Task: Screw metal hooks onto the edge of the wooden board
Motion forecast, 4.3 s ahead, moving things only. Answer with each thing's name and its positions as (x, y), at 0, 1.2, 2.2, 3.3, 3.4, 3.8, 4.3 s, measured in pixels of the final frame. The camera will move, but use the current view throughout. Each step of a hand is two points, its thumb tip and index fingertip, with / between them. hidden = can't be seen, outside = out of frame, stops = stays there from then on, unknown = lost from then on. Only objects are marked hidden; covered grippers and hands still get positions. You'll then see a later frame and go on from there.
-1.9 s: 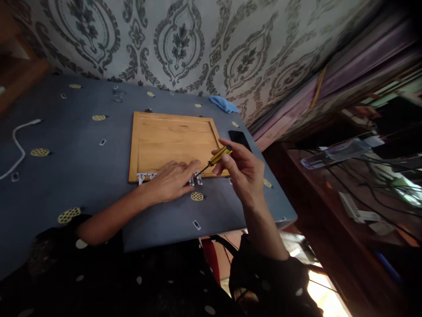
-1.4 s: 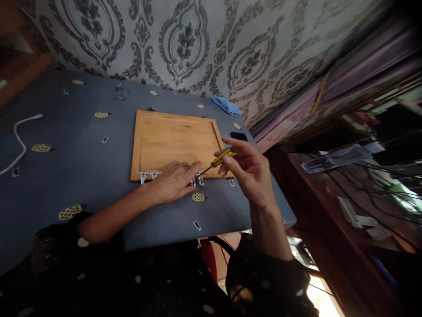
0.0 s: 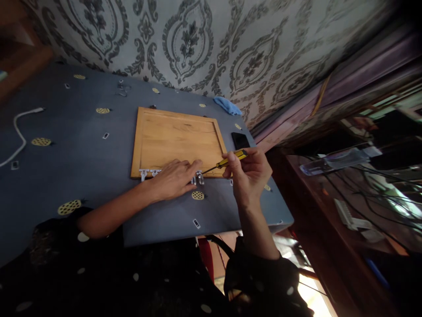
right hand: (226, 151)/(236, 157) (222, 154)/(221, 151) (216, 155)/(230, 164) (213, 153)/(218, 154) (216, 157)/(216, 152) (210, 154)/(220, 162) (215, 161)/(214, 154)

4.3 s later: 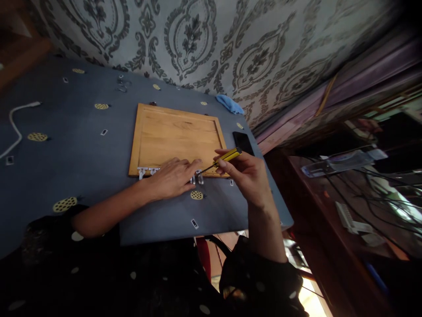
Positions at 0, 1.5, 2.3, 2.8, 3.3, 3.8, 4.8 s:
yellow and black screwdriver: (220, 161) (218, 162) (228, 155) (227, 151) (226, 156) stops
right hand: (215, 160)/(215, 153) (208, 157)/(217, 165) (216, 169)/(202, 166) (216, 167)/(204, 174) (206, 162)/(205, 167) stops

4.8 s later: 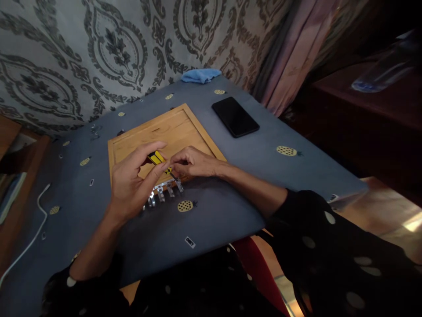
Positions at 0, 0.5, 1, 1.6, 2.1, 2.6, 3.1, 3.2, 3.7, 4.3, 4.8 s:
yellow and black screwdriver: (164, 166) (169, 170) (174, 172) (175, 175) (172, 177) (175, 178) (174, 178) (173, 180) (174, 176) (173, 175) (177, 174)
left hand: (168, 164)/(166, 145) (172, 139)/(172, 156) (181, 132)/(178, 152) (179, 124)/(177, 145) (180, 131)/(173, 139) (185, 125)/(179, 139) (168, 120)/(174, 147) (165, 122)/(175, 148) (167, 112)/(177, 143) (178, 121)/(175, 146) (178, 113)/(182, 146)

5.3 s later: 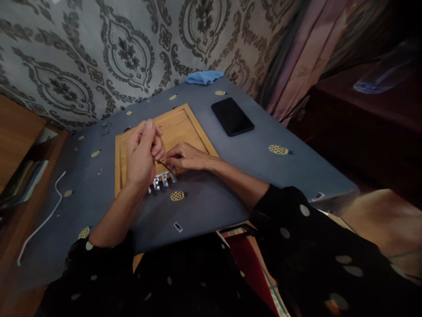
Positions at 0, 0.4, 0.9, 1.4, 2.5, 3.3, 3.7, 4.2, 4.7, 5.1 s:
yellow and black screwdriver: (159, 160) (162, 162) (159, 161) (155, 164) (142, 156) (154, 161) (158, 158) (149, 155) (154, 158) (154, 158)
left hand: (160, 113)/(161, 136) (161, 113)/(165, 139) (163, 111)/(166, 140) (160, 117)/(163, 138) (151, 133)/(159, 150) (159, 155)/(163, 160) (172, 157)/(170, 163) (151, 143)/(161, 157) (146, 134)/(156, 167) (140, 127)/(154, 160)

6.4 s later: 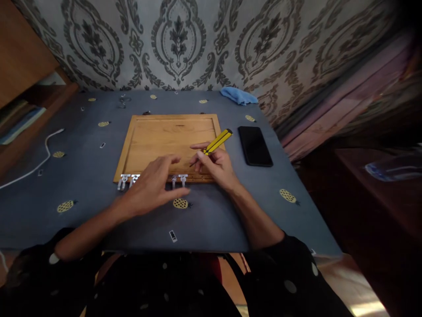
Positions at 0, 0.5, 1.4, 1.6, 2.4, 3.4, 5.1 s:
yellow and black screwdriver: (210, 149) (206, 154) (197, 166) (200, 167) (198, 167) (182, 158) (191, 156)
left hand: (189, 189)/(182, 161) (157, 203)/(165, 196) (157, 218)/(163, 217) (155, 216)/(161, 217) (150, 199)/(162, 196) (191, 159)/(196, 159) (205, 149)/(206, 159)
right hand: (194, 151)/(189, 150) (202, 146)/(201, 148) (197, 159)/(192, 164) (197, 162)/(193, 166) (190, 161)/(187, 166) (195, 164)/(188, 160) (193, 166)/(189, 172)

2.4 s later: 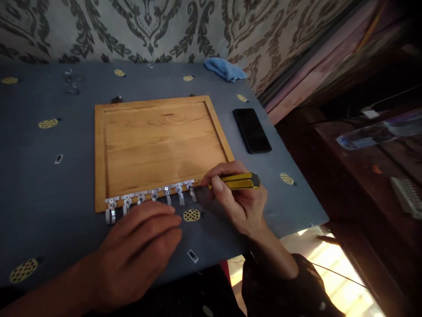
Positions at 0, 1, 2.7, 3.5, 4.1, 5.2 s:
yellow and black screwdriver: (223, 184) (210, 185) (234, 188) (223, 200) hidden (180, 173)
left hand: (163, 238)/(180, 234) (226, 186)/(227, 180) (256, 173)/(251, 184) (273, 173)/(258, 172) unknown
right hand: (209, 177)/(205, 183) (208, 172)/(198, 169) (199, 170)/(194, 177) (198, 170)/(191, 173) (200, 169)/(189, 171) (209, 166)/(199, 155)

